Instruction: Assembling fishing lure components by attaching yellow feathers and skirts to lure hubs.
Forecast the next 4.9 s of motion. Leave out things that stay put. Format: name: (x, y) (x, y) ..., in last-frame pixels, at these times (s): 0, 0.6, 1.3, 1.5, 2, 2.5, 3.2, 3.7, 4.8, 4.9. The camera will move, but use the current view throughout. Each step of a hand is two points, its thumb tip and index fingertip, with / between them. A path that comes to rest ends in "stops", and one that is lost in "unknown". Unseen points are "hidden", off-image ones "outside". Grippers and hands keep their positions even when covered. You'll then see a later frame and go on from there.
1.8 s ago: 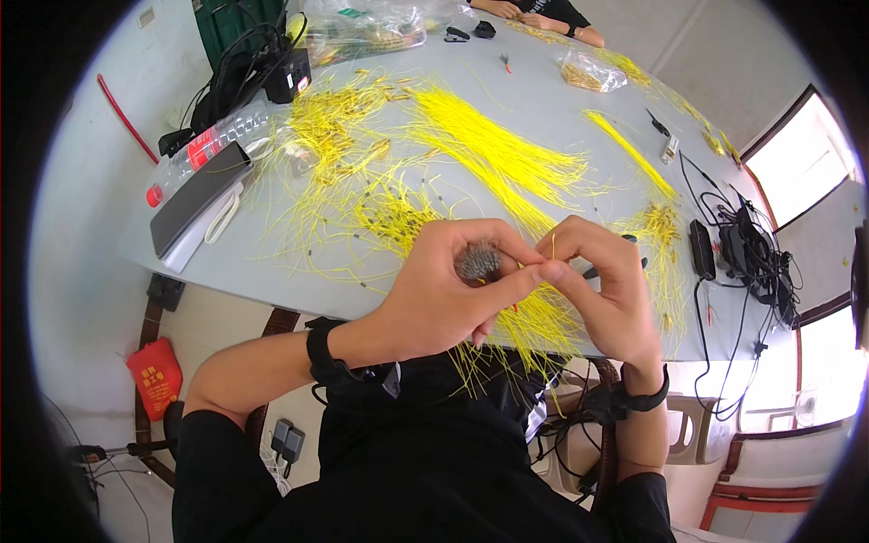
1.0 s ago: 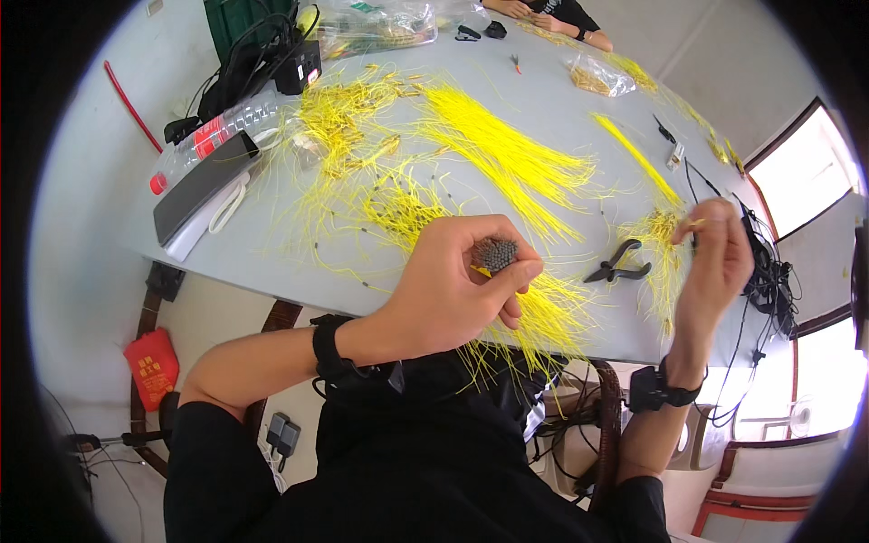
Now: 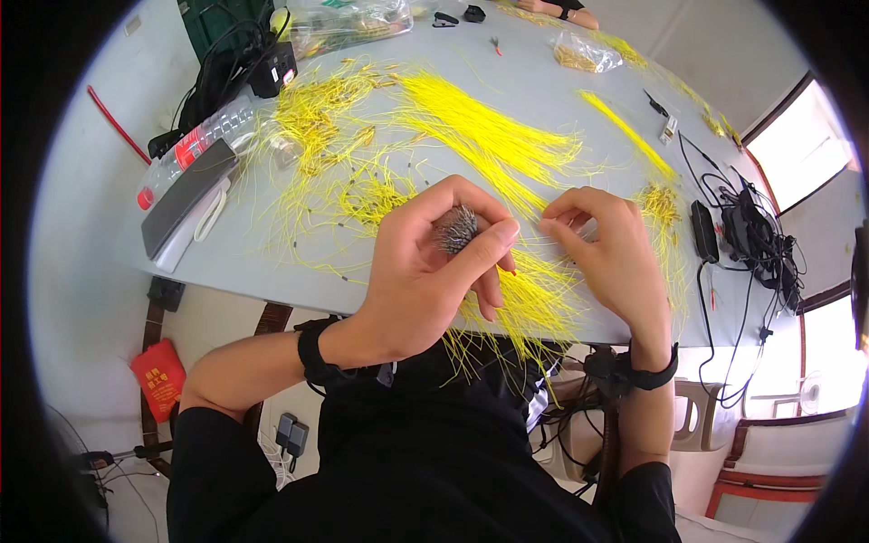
grey bristly bundle with red tip: (458, 231) (464, 243) (465, 246) (479, 209) (487, 211) (480, 219) (485, 218) (483, 213) stops
thin yellow strand: (538, 221) (549, 244) (539, 243) (542, 226) (538, 234) (532, 237) (532, 232) (529, 235) stops
left hand: (507, 232)/(507, 231) (522, 251)/(528, 220) (526, 250)/(531, 232) (505, 225)/(509, 186) (497, 216)/(514, 203) (500, 221)/(521, 211) (505, 226)/(522, 192) (507, 223)/(518, 190) (510, 229)/(517, 188) (511, 229)/(519, 189)
right hand: (556, 223)/(558, 218) (567, 253)/(574, 247) (537, 257)/(531, 237) (534, 251)/(538, 244) (533, 261)/(538, 253) (530, 263)/(537, 257) (529, 253)/(531, 251) (527, 256)/(528, 253) (525, 263)/(528, 258) (525, 263)/(528, 258)

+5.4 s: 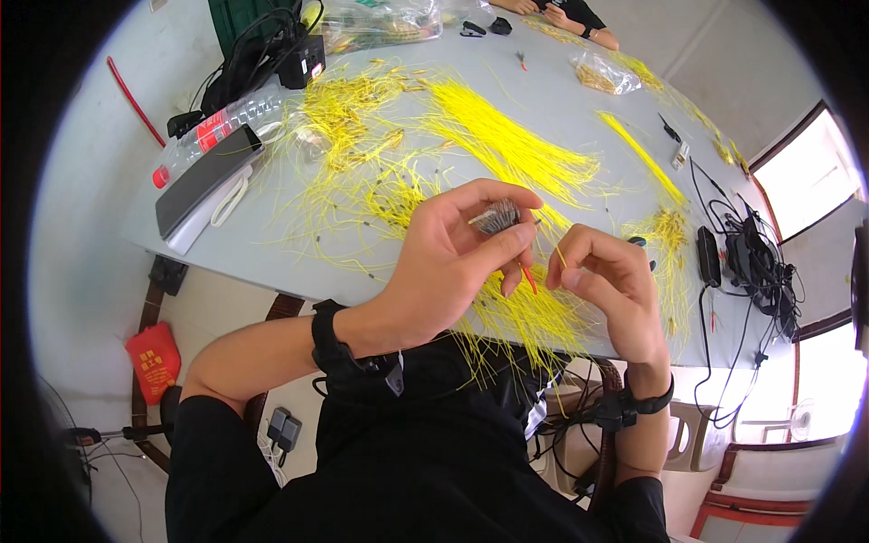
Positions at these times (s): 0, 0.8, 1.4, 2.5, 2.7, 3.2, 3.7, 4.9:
grey bristly bundle with red tip: (498, 217) (501, 225) (488, 230) (502, 260) (504, 265) (514, 267) (517, 261) (513, 325)
thin yellow strand: (561, 255) (564, 254) (562, 244) (558, 288) (559, 291) (584, 298) (695, 299) hidden
left hand: (532, 235)/(540, 206) (533, 245)/(538, 217) (542, 257)/(533, 235) (547, 285)/(554, 257) (542, 293)/(555, 270) (551, 295)/(560, 280) (552, 280)/(555, 271) (531, 325)/(553, 333)
right hand: (562, 277)/(564, 279) (563, 274)/(568, 280) (548, 263)/(548, 257) (566, 299)/(575, 290) (571, 309)/(581, 300) (597, 318)/(609, 307) (685, 305)/(696, 307) (554, 238)/(566, 238)

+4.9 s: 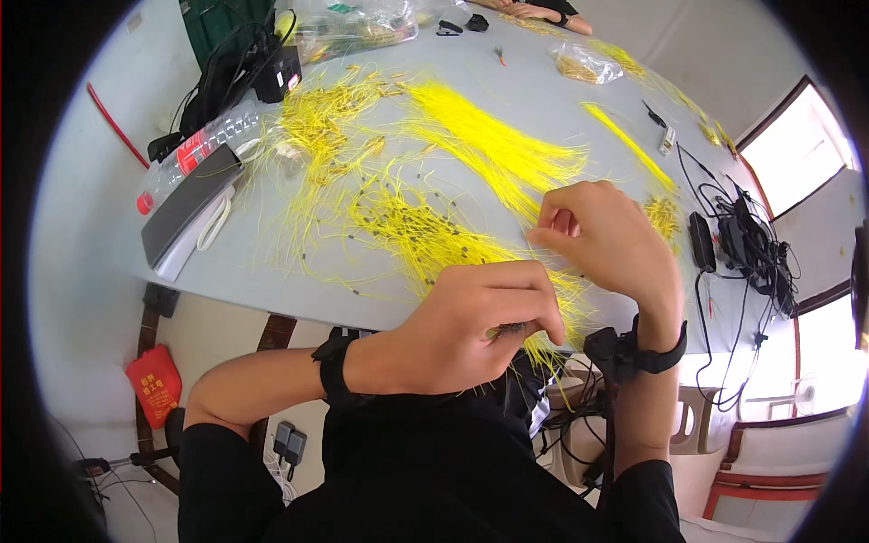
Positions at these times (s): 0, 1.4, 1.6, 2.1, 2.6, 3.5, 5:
grey bristly bundle with red tip: (508, 330) (466, 258) (464, 258) (466, 259) (465, 257) (467, 266) (467, 272)
thin yellow strand: hidden hidden hidden hidden (531, 240) (543, 244) (548, 231)
left hand: (526, 328)/(549, 336) (526, 252)/(515, 231) (526, 251)/(513, 231) (528, 255)/(516, 234) (520, 248)/(519, 224) (530, 262)/(531, 216) (536, 264)/(540, 237)
right hand: (544, 236)/(556, 235) (544, 240)/(535, 243) (549, 237)/(545, 242) (544, 243)/(552, 240) (548, 236)/(550, 220) (557, 256)/(570, 223) (566, 229)/(565, 211)

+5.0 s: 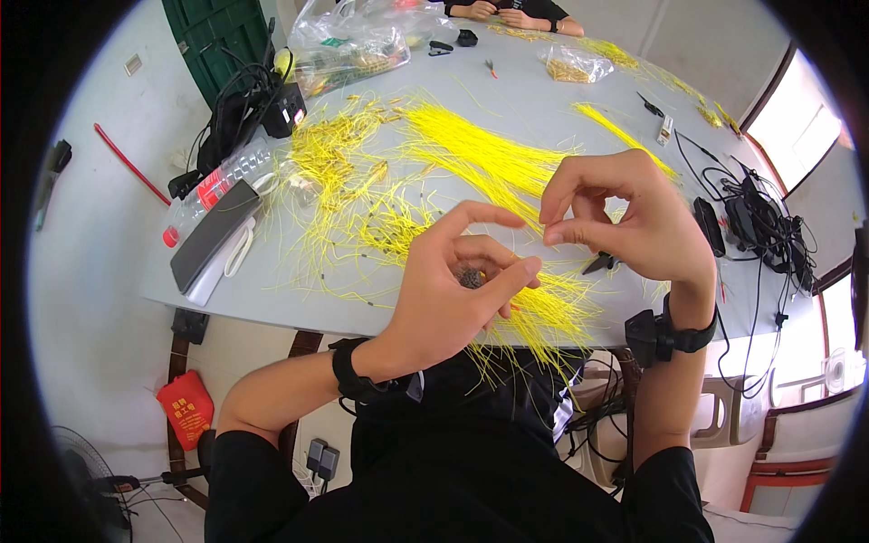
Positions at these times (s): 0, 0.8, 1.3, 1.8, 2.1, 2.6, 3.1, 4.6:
grey bristly bundle with red tip: (471, 278) (479, 283) (477, 282) (475, 283) (474, 284) hidden hidden (552, 94)
thin yellow strand: (540, 232) (525, 245) (533, 241) (530, 242) (534, 243) (535, 234) (515, 215) (562, 149)
left hand: (534, 265)/(538, 239) (541, 257)/(549, 268) (534, 254)/(547, 264) (534, 255)/(551, 268) (532, 255)/(550, 264) (529, 251)/(548, 260) (506, 232)/(531, 222) (547, 99)/(563, 80)
right hand: (556, 229)/(554, 212) (656, 542)/(659, 522) (590, 277)/(590, 262) (538, 226)/(540, 223) (543, 223)/(545, 223) (539, 217)/(539, 220) (534, 250)/(517, 237) (562, 162)/(566, 165)

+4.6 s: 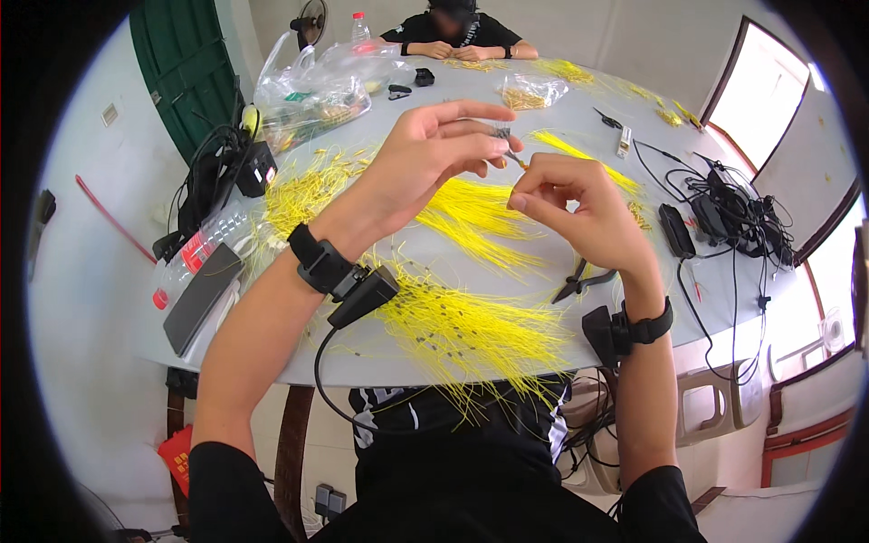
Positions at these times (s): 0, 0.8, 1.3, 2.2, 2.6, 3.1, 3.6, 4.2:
grey bristly bundle with red tip: (502, 137) (487, 169) (479, 164) (477, 172) (464, 166) stops
thin yellow strand: (517, 189) (512, 203) (507, 201) (499, 201) (514, 176) (519, 167) (524, 162) (518, 167)
left hand: (497, 145)/(512, 120) (481, 160)/(499, 162) (492, 168)/(499, 164) (501, 172)/(514, 163) (493, 165)/(509, 160) stops
right hand: (518, 202)/(523, 204) (514, 223)/(520, 227) (510, 228)/(516, 230) (510, 225)/(513, 227) (519, 204)/(522, 211) (526, 188)/(523, 200) stops

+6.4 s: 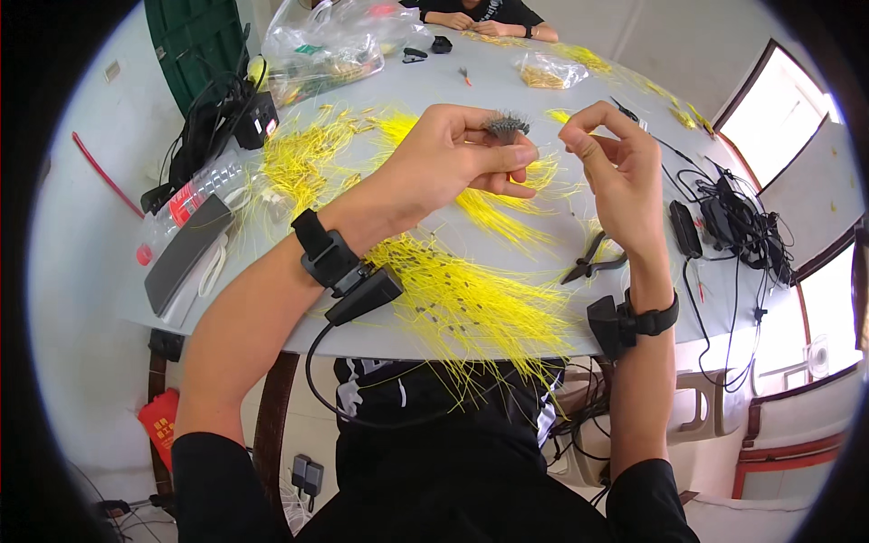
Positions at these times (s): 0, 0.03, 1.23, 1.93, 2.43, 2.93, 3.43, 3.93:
grey bristly bundle with red tip: (505, 129) (505, 127) (475, 103) (468, 113) (486, 155) (473, 163) (468, 148) (469, 143)
thin yellow strand: hidden hidden hidden (553, 243) (542, 211) (540, 193) (538, 161) (546, 168)
left hand: (534, 150)/(532, 158) (533, 149)/(532, 156) (500, 117)/(497, 126) (492, 126)/(487, 135) (524, 183)/(523, 179) (537, 198)/(528, 200) (542, 166)/(541, 171) (538, 163)/(542, 162)
right hand: (559, 134)/(563, 141) (562, 132)/(565, 140) (550, 221)/(557, 217) (569, 241)/(572, 238) (566, 216)/(557, 210) (567, 169)/(547, 142) (545, 160)/(536, 155) (533, 173)/(532, 177)

